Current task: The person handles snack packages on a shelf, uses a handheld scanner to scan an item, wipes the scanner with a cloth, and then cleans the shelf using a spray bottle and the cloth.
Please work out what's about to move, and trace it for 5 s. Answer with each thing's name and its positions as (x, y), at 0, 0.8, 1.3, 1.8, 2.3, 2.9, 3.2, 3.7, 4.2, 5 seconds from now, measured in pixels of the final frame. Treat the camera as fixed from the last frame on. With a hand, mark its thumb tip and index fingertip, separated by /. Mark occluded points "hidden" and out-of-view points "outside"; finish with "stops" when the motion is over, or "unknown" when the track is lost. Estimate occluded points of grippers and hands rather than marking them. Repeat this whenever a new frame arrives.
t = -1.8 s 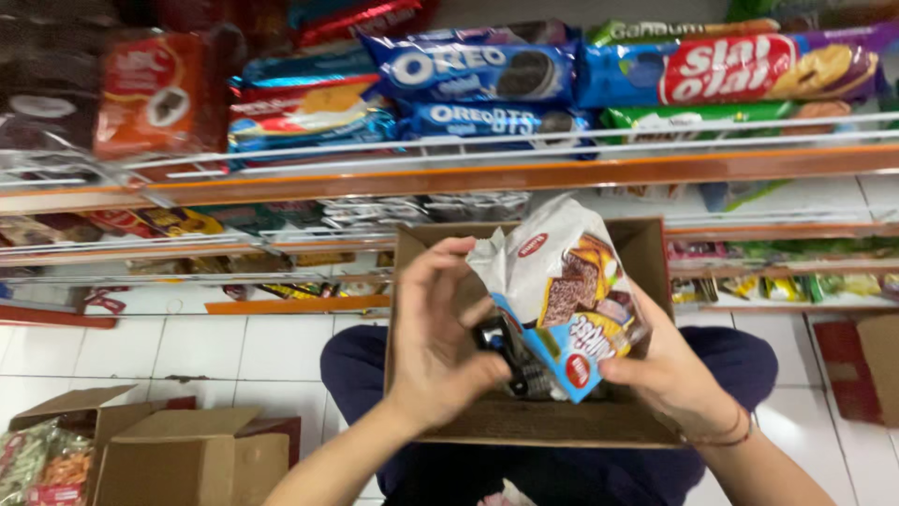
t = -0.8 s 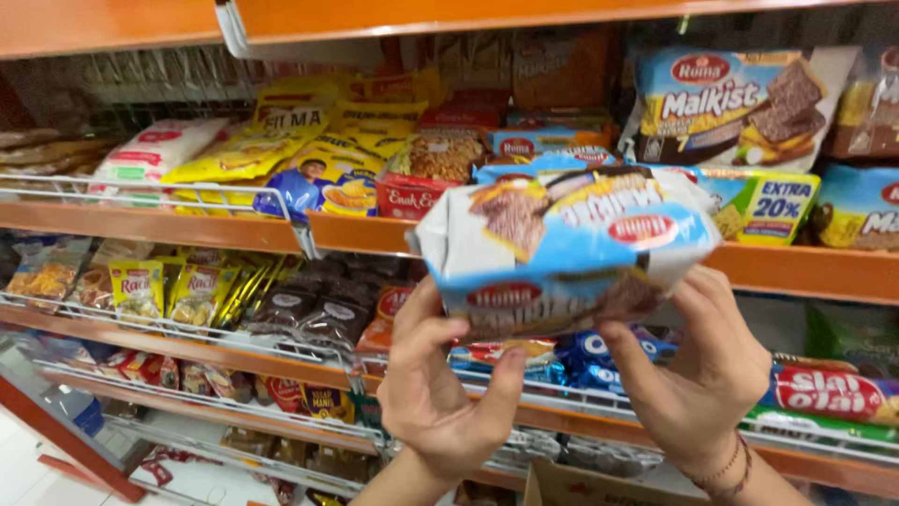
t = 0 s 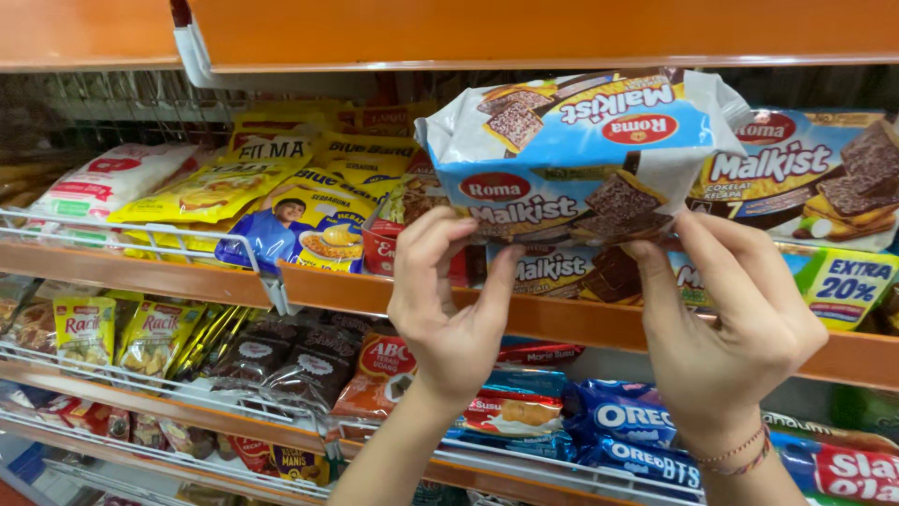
left hand: (509, 248)/(467, 220) (533, 255)/(496, 201) (526, 293)/(497, 236) outside/(619, 496) outside outside outside outside outside outside
right hand: (644, 241)/(681, 213) (632, 238)/(636, 212) (613, 269)/(635, 238) (695, 500)/(697, 472) outside outside outside outside outside outside

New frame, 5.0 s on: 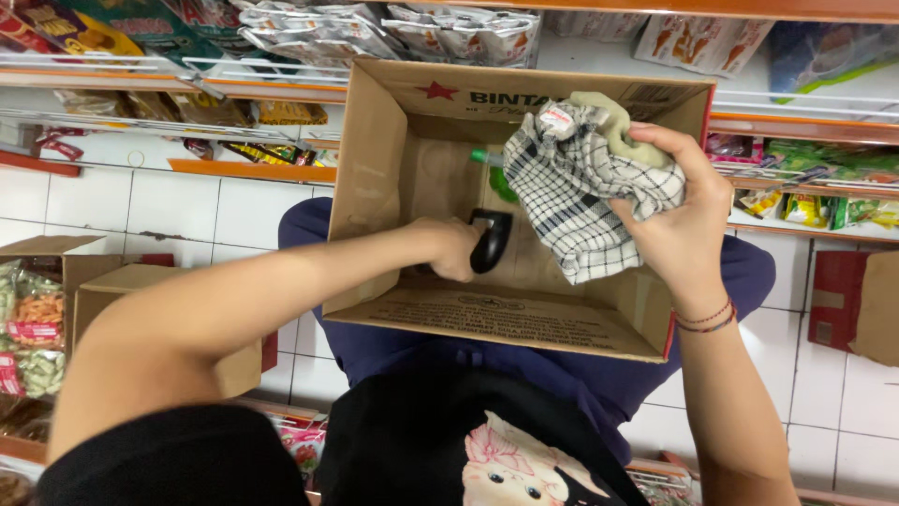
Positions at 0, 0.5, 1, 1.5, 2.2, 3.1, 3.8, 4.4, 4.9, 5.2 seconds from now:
Bintang cardboard box: (517, 211) (517, 211) (517, 211) (517, 211) (517, 211) (261, 307) outside (43, 307) (78, 247) (99, 244)
checkered and olive cloth bundle: (590, 183) (520, 281) (635, 196) (554, 239) (407, 296) outside outside outside (37, 235) (48, 233)
black handheld barcode scanner: (487, 242) (470, 182) (737, 214) (662, 238) (545, 256) (257, 365) outside (98, 216) (140, 195) (145, 193)
green spray bottle: (501, 177) (509, 174) (516, 171) (525, 193) (490, 209) (292, 234) outside (112, 159) (151, 132) (157, 135)
left hand: (462, 276)/(465, 238) (488, 296)/(435, 172) (504, 200)/(505, 186) (504, 198)/(509, 185) (405, 176)/(357, 117) (109, 425)/(93, 386) outside (118, 398)/(36, 436) (186, 280)/(171, 274) (198, 255)/(200, 252)
right hand: (615, 197)/(636, 136) (587, 249)/(584, 161) (701, 245)/(700, 194) (649, 293)/(636, 195) (569, 308)/(510, 224) (360, 375)/(266, 281) (103, 276)/(40, 255) (168, 244)/(146, 212) (213, 215)/(158, 163) (216, 214)/(168, 166)

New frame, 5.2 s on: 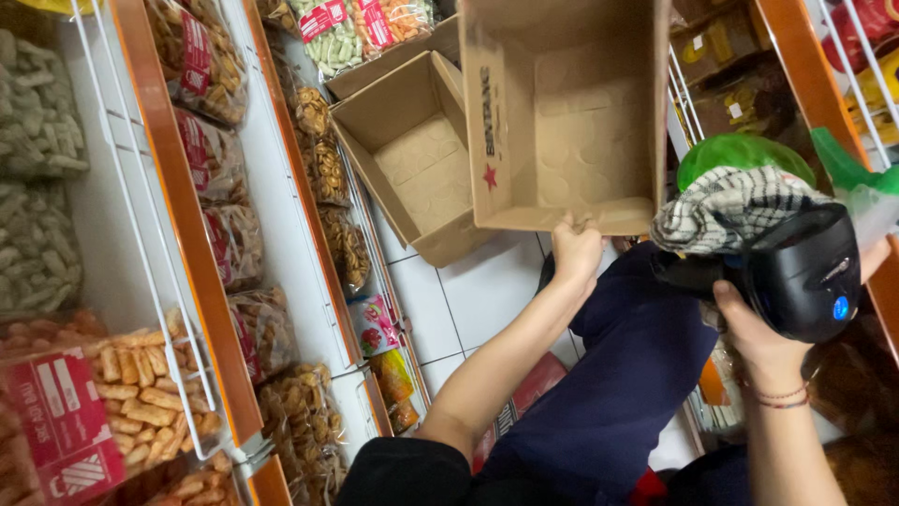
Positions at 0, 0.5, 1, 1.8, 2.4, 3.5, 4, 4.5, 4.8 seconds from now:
Bintang cardboard box: (565, 112) (530, 148) (526, 135) (533, 121) stops
checkered and olive cloth bundle: (723, 208) (703, 214) (642, 207) (527, 304) (528, 478) hidden hidden outside outside
black handheld barcode scanner: (787, 270) (760, 267) (693, 244) (595, 327) (606, 468) hidden hidden outside outside
green spray bottle: (759, 163) (736, 172) (671, 172) (535, 255) (502, 445) hidden hidden hidden outside
left hand: (595, 219)/(584, 205) (589, 226)/(573, 222) (579, 209)/(554, 190) (504, 269)/(494, 228) (526, 449)/(520, 411) unknown
right hand: (719, 286)/(798, 255) (699, 278)/(799, 238) (649, 263)/(732, 211) (567, 353)/(576, 292) outside/(553, 409) unknown

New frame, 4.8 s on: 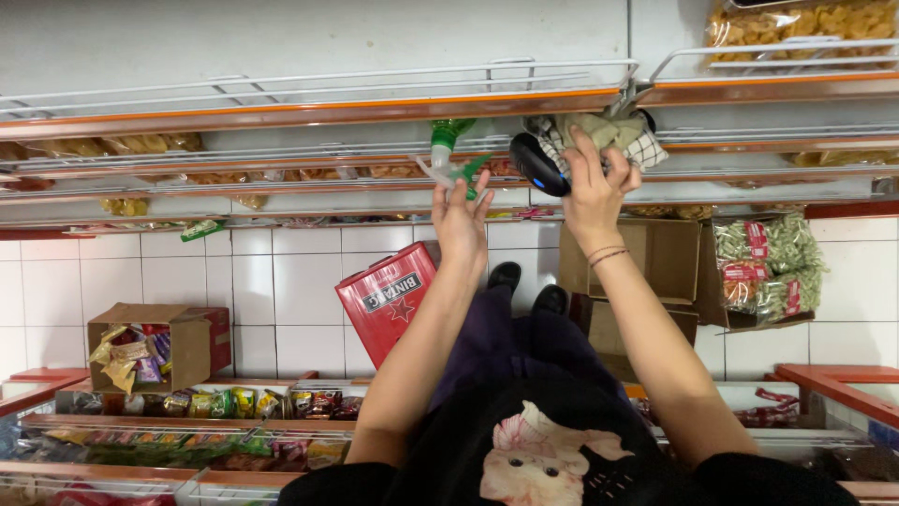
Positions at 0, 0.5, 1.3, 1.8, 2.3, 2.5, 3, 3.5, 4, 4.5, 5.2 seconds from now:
checkered and olive cloth bundle: (604, 141) (608, 139) (576, 130) (580, 108) stops
black handheld barcode scanner: (539, 164) (536, 151) (576, 167) (581, 163) (598, 158) (598, 158) hidden hidden hidden hidden hidden
cardboard box of green and orange snack bags: (761, 270) (761, 270) (761, 270) (761, 270) (761, 270) (761, 270) (761, 270) (761, 270) (761, 268) (764, 277) (856, 292)
left hand: (459, 181)/(452, 171) (504, 199)/(503, 186) (576, 188)/(568, 170) (570, 198)/(561, 178) (626, 280)/(630, 270) (652, 291)/(655, 285) (718, 252)/(717, 248) (744, 215)/(749, 213) (748, 217)/(745, 213) (746, 224)/(741, 222) (851, 225)/(841, 224)
right hand: (579, 174)/(565, 159) (569, 168)/(569, 138) (594, 183)/(609, 136) (596, 187)/(613, 149) (701, 276)/(736, 256) (763, 332)/(800, 326) (797, 364)/(824, 363) (766, 333)/(778, 331) (746, 323)/(748, 324) (747, 334)/(755, 330) (829, 369)/(836, 369)

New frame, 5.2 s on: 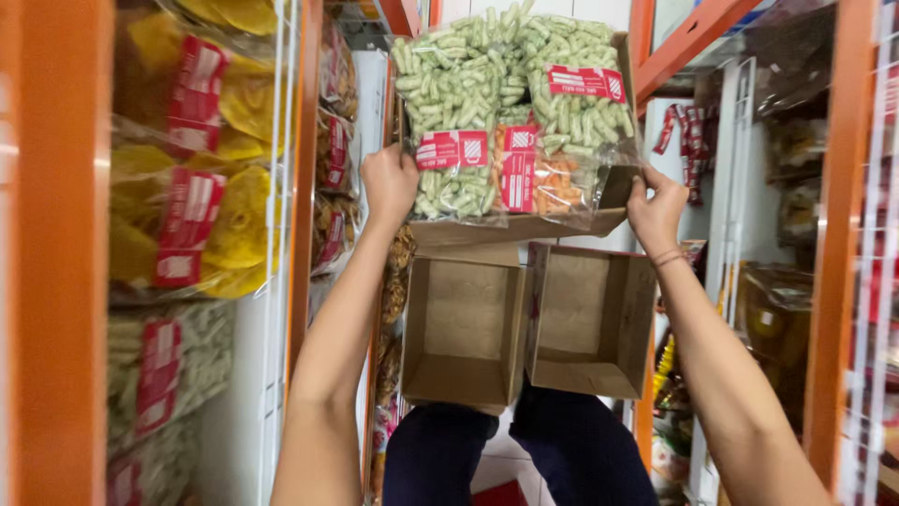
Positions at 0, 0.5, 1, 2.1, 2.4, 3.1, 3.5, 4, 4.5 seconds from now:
cardboard box of green and orange snack bags: (514, 129) (511, 226) (513, 306) (536, 350) (524, 349) (474, 356) (477, 355) (467, 346) (467, 346)
left hand: (402, 153)/(402, 163) (384, 286)/(384, 292) (405, 359)/(405, 358) (430, 390)/(427, 375) (421, 381)/(418, 374) (358, 396)/(358, 387) (355, 402)/(351, 385) outside outside
right hand: (638, 177)/(639, 164) (668, 275)/(665, 266) (639, 359)/(637, 350) (649, 417)/(651, 408) (633, 412)/(635, 409) (568, 423)/(569, 419) (567, 424)/(570, 410) (606, 478)/(599, 456) outside

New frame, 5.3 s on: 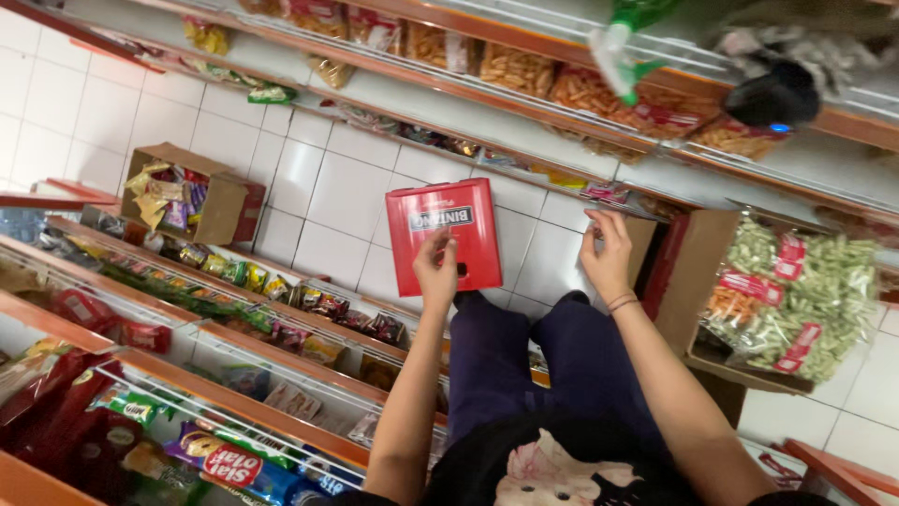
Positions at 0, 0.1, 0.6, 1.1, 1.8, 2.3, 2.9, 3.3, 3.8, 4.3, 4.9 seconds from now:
cardboard box of green and orange snack bags: (773, 302) (773, 302) (773, 302) (773, 302) (773, 302) (773, 302) (773, 302) (770, 306) (786, 319) (817, 327) (865, 346)
red Bintang plastic crate: (444, 236) (444, 236) (455, 240) (465, 243) (523, 243) (556, 247) (548, 246) stops
left hand: (452, 242)/(447, 229) (422, 243)/(415, 231) (402, 249)/(384, 235) (416, 255)/(394, 231) (468, 240)/(457, 214) (506, 240)/(500, 212) (645, 238)/(652, 205) (728, 249)/(733, 208) (754, 264)/(748, 240) (787, 278)/(797, 235) (835, 296)/(844, 253)
right hand: (592, 230)/(587, 212) (556, 223)/(550, 207) (482, 220)/(475, 205) (497, 226)/(496, 206) (547, 226)/(548, 204) (581, 229)/(584, 207) (681, 289)/(707, 270) (704, 320)/(741, 312) (724, 332)/(753, 324) (745, 339)/(775, 333) (799, 359)/(834, 352)

